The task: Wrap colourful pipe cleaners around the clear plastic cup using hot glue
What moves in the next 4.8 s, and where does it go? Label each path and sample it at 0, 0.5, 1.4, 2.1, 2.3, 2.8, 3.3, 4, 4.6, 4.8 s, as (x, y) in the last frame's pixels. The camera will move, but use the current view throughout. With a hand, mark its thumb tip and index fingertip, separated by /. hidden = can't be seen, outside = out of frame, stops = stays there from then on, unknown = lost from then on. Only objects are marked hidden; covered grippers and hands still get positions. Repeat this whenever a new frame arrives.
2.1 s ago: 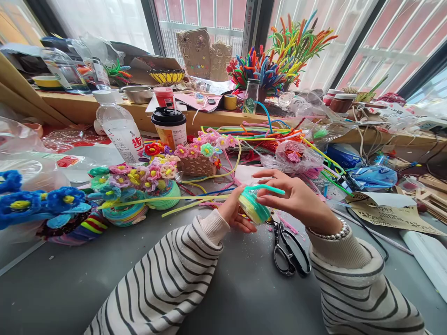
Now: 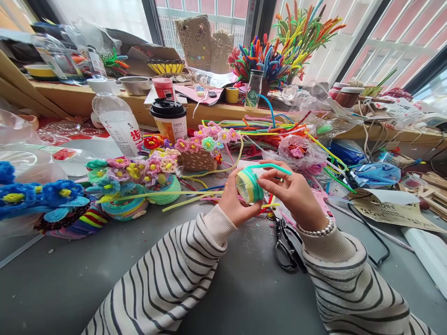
clear plastic cup wrapped in teal and yellow pipe cleaners: (251, 184) (252, 184) (250, 184) (250, 184) (250, 185) (251, 185) (253, 185) (255, 185) (259, 190) (260, 190)
right hand: (258, 181)/(260, 184) (259, 180)/(260, 182) (258, 181)/(259, 182) (261, 182)/(263, 166) (260, 183)/(263, 166) (261, 186)/(256, 181) (264, 184)/(258, 183) (266, 184)/(260, 185) (271, 194)/(270, 194) (272, 196)/(271, 195)

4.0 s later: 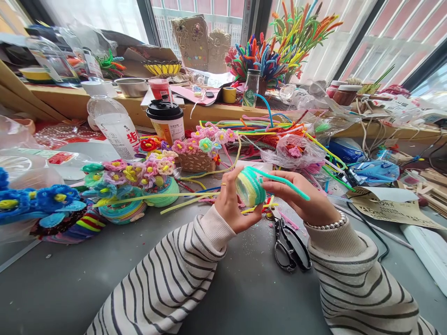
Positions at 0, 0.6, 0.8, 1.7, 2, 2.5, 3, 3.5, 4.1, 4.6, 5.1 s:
clear plastic cup wrapped in teal and yellow pipe cleaners: (252, 186) (256, 191) (257, 192) (259, 196) (258, 197) (258, 193) (256, 192) (254, 189) (251, 187) (251, 188) (249, 185)
right hand: (263, 185)/(257, 186) (268, 196)/(267, 195) (269, 197)/(268, 196) (270, 207)/(278, 204) (269, 206)/(279, 203) (269, 201)/(274, 201) (269, 194)/(267, 196) (265, 189)/(260, 188) (263, 190)/(253, 189) (261, 191)/(255, 193) (260, 190)/(260, 197)

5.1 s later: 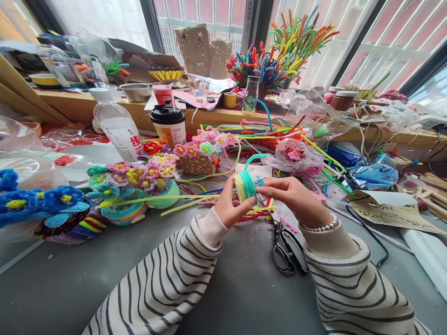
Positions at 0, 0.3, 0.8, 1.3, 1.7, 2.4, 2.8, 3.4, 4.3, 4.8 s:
right hand: (258, 192)/(259, 199) (262, 186)/(254, 190) (263, 188)/(253, 186) (262, 190)/(255, 190) (262, 189)/(255, 191) (267, 196)/(262, 190) (268, 186)/(257, 182) (266, 185)/(255, 178) (264, 185)/(256, 180) (263, 183)/(261, 174)

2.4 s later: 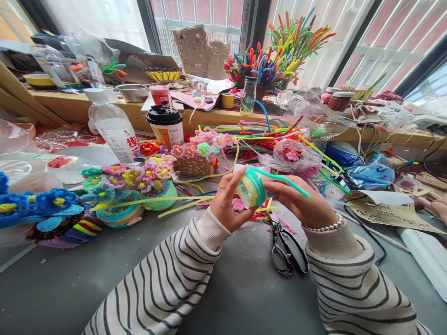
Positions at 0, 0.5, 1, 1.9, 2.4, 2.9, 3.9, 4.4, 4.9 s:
left hand: (255, 207)/(248, 168) (254, 207)/(251, 171) (254, 206)/(250, 171) (250, 205)/(250, 170) (251, 204)/(249, 170) (251, 205)/(250, 170) (257, 202)/(241, 173) stops
right hand: (265, 197)/(259, 191) (266, 187)/(255, 183) (264, 186)/(253, 179) (262, 186)/(254, 181) (261, 184)/(259, 175) (262, 183)/(261, 172) (261, 172)/(255, 177) (254, 189)/(245, 183) (253, 189)/(246, 185)

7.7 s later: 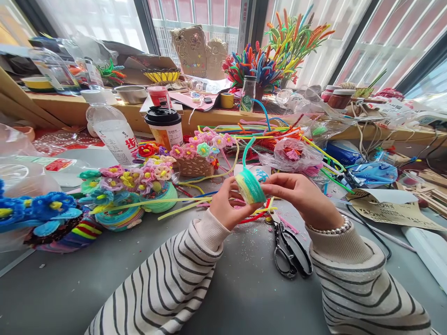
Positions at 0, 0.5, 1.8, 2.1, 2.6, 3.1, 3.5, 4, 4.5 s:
left hand: (264, 205)/(244, 181) (263, 204)/(242, 177) (260, 205)/(241, 176) (258, 205)/(239, 177) (258, 204)/(239, 175) (254, 203)/(246, 172) (250, 200)/(246, 172) stops
right hand: (262, 189)/(259, 191) (261, 187)/(259, 192) (259, 189)/(259, 193) (259, 189)/(259, 192) (260, 188)/(261, 193) (262, 184)/(251, 181) (261, 185)/(249, 180) (260, 185)/(253, 188) (260, 186)/(260, 192)

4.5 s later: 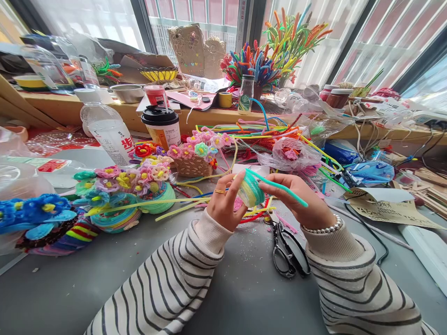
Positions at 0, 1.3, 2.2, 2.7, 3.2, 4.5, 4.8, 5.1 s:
clear plastic cup wrapped in teal and yellow pipe cleaners: (251, 188) (251, 188) (249, 183) (246, 184) (245, 184) (240, 176) stops
left hand: (248, 199)/(247, 172) (256, 206)/(241, 173) (247, 189)/(237, 172) (245, 191)/(233, 171) (247, 191)/(233, 173) (226, 173)/(244, 176) (227, 174)/(245, 177) (226, 173)/(241, 173)
right hand: (258, 186)/(259, 192) (260, 190)/(258, 193) (256, 188)/(248, 185) (252, 191)/(250, 197) (251, 190)/(250, 197) (260, 182)/(256, 177) (263, 181)/(254, 180) (261, 183)/(255, 182)

